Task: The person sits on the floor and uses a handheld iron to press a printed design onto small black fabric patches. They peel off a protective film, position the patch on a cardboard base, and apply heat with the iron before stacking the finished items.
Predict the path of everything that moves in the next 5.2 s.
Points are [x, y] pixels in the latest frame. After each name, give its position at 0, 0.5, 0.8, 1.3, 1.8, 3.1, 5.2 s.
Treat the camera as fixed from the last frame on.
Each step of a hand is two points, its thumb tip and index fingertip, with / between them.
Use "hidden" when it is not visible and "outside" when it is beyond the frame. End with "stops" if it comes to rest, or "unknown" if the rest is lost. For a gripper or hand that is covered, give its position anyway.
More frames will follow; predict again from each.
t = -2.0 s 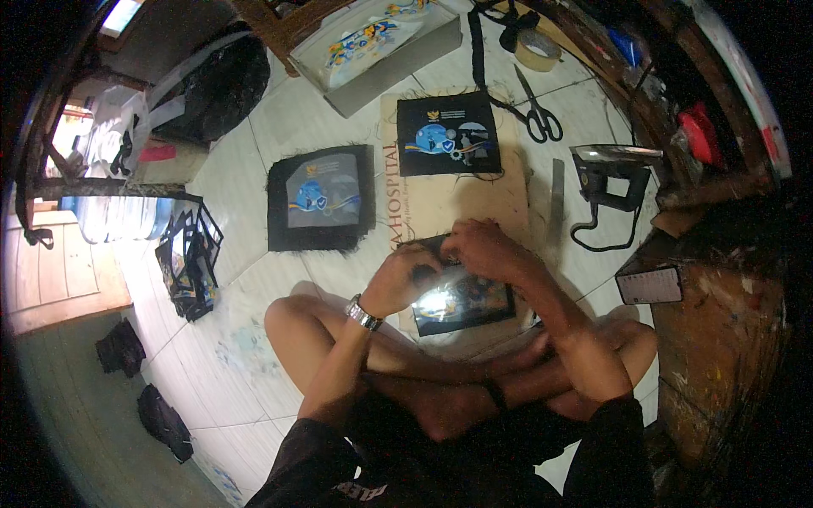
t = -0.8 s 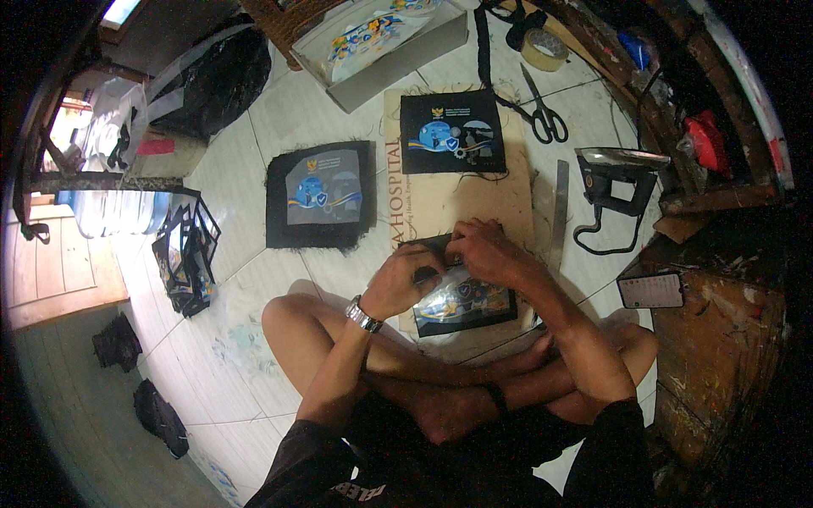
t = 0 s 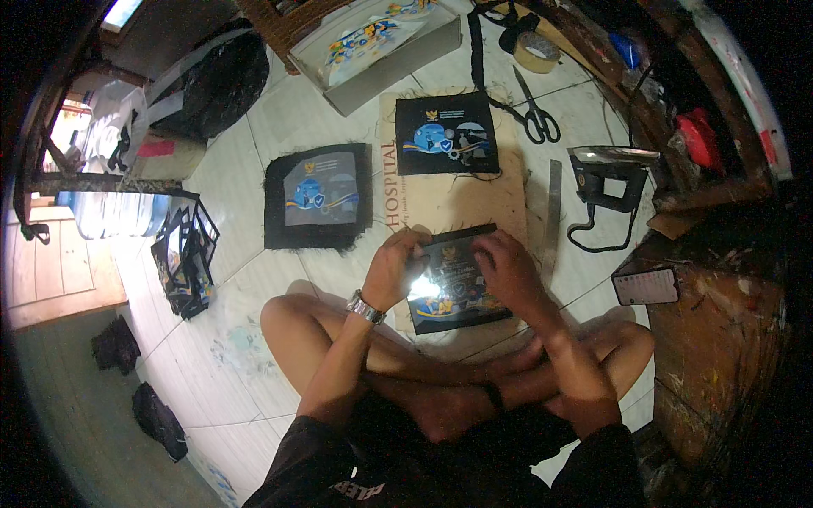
black clothes iron: [611, 177] [610, 176] [574, 148] [481, 273] [482, 274] [468, 269] [618, 162]
black printed fabric patch: [456, 281] [234, 226] stops
left hand: [424, 260]/[426, 239] [424, 259]/[425, 232] [423, 264]/[420, 235] [431, 254]/[429, 233] [431, 253]/[428, 234] [408, 241]/[408, 230] [220, 237]/[207, 235]
right hand: [480, 255]/[477, 247] [607, 194]/[628, 197] [571, 158]/[585, 154] [488, 286]/[509, 264] [486, 289]/[503, 269] [478, 267]/[501, 243] [618, 164]/[628, 167]

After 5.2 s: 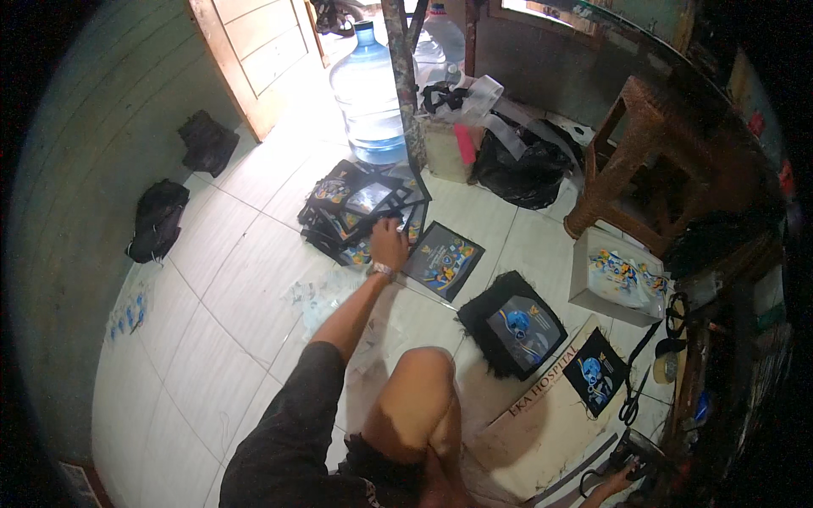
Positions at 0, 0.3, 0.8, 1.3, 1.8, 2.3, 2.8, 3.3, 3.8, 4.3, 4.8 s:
black printed fabric patch: [370, 198] [370, 198] [362, 193] [389, 197] [418, 451] [416, 450] [407, 441] [398, 443] [397, 440] [391, 445] [395, 447]
left hand: [403, 235]/[396, 220] [364, 215]/[359, 210] [361, 209]/[359, 208] [383, 218]/[384, 214] [381, 415]/[371, 377] [379, 427]/[383, 420] [348, 440]/[353, 427] [356, 460]/[362, 442] stops
right hand: [636, 455]/[636, 461] [634, 454]/[635, 459] [617, 444]/[620, 446] [570, 480]/[572, 477] [435, 455]/[433, 440] [486, 467]/[504, 453] [348, 482]/[397, 448] [356, 484]/[377, 468] [376, 473]/[382, 469] [425, 431]/[444, 413] [429, 431]/[442, 418]

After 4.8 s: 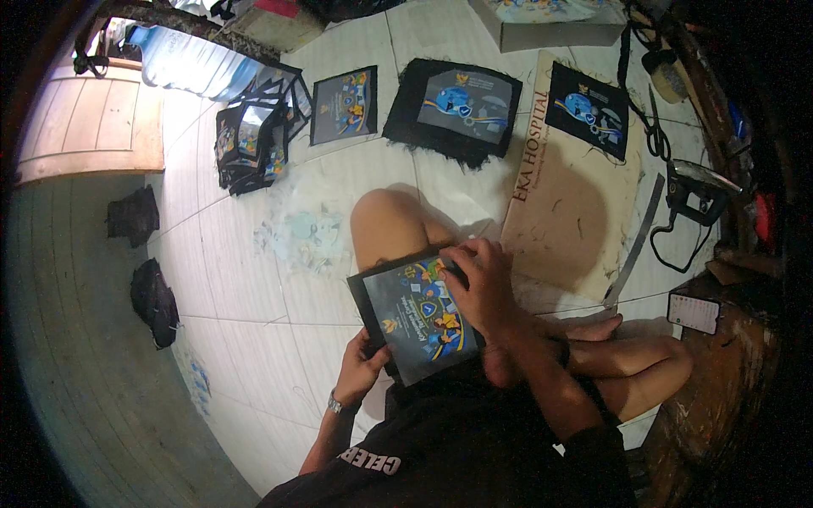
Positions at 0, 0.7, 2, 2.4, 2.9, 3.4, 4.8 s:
black printed fabric patch: [418, 315] [420, 314] [428, 324] [493, 247] [497, 273] [494, 273] [523, 340]
left hand: [393, 345]/[391, 327] [393, 348]/[392, 327] [413, 288]/[417, 277] [453, 287]/[446, 281] [487, 305]/[478, 299] [484, 305]/[472, 294] [485, 290]/[506, 306]
right hand: [447, 275]/[449, 253] [450, 264]/[456, 252] [460, 291]/[451, 281] [475, 311]/[509, 276] [512, 319]/[518, 301] [524, 312]/[523, 306] [564, 334]/[574, 339]

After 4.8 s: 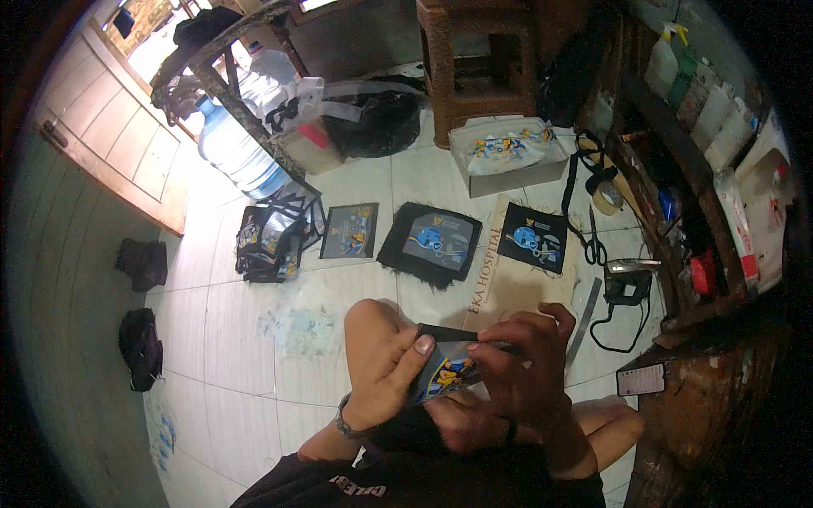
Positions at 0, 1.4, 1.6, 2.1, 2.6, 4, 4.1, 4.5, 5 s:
black printed fabric patch: [448, 363] [468, 345] [462, 341] [454, 320] [472, 323] [430, 324] [421, 352] [414, 389] [416, 388]
translucent protective film: hidden [476, 351] [475, 336] [455, 317] [484, 317] [438, 330] [421, 357] [406, 397] [410, 394]
left hand: [425, 333]/[442, 352] [453, 352]/[455, 333] [445, 343]/[448, 329] [436, 314]/[448, 304] [458, 344]/[457, 332] [418, 361]/[419, 354] [397, 394]/[399, 389] [378, 421]/[380, 419] [385, 424]/[380, 423]
right hand: [474, 361]/[472, 353] [470, 355]/[480, 343] [474, 340]/[482, 328] [456, 373]/[462, 360] [478, 335]/[479, 340] [434, 362]/[439, 356] [406, 390]/[411, 385] [387, 413]/[392, 414] [395, 412]/[400, 413]

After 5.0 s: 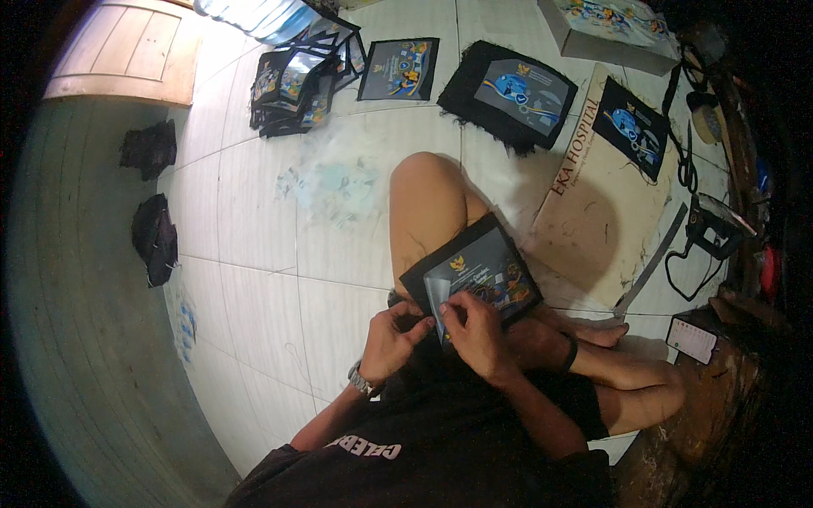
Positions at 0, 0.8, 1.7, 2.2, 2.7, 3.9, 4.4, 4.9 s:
black printed fabric patch: [473, 278] [473, 278] [471, 277] [472, 278] [469, 276] [467, 278] [463, 279] [453, 282]
left hand: [430, 322]/[422, 317] [428, 319]/[422, 320] [427, 318]/[427, 319] [426, 318]/[426, 319] [429, 316]/[425, 316] [426, 313]/[425, 308] [436, 320]/[430, 296] [431, 317]/[425, 290]
right hand: [444, 308]/[448, 307] [442, 314]/[445, 311] [439, 313]/[445, 313] [442, 312]/[445, 316] [438, 315]/[443, 314] [471, 300]/[467, 308] [437, 344]/[450, 329] [480, 306]/[480, 299]

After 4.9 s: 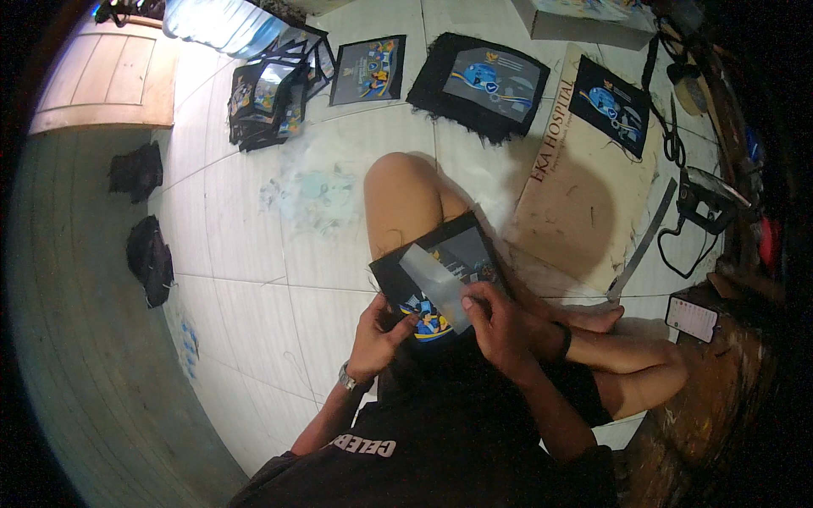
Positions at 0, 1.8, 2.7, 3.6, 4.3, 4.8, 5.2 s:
black printed fabric patch: [437, 279] [414, 263] [399, 259] [394, 257] [392, 243] [336, 66] [370, 69]
translucent protective film: [441, 279] [427, 244] [445, 236] [490, 235] [536, 246] [547, 243] [477, 101]
left hand: [418, 317]/[410, 290] [413, 310]/[403, 298] [398, 303]/[390, 285] [382, 290]/[374, 274] [377, 256]/[373, 245] [328, 93]/[320, 89] [369, 159]/[363, 150]
right hand: [466, 302]/[466, 294] [437, 286]/[436, 283] [464, 256]/[461, 254] [521, 248]/[517, 249] [546, 275]/[556, 264] [559, 272]/[562, 273] [491, 151]/[496, 136]

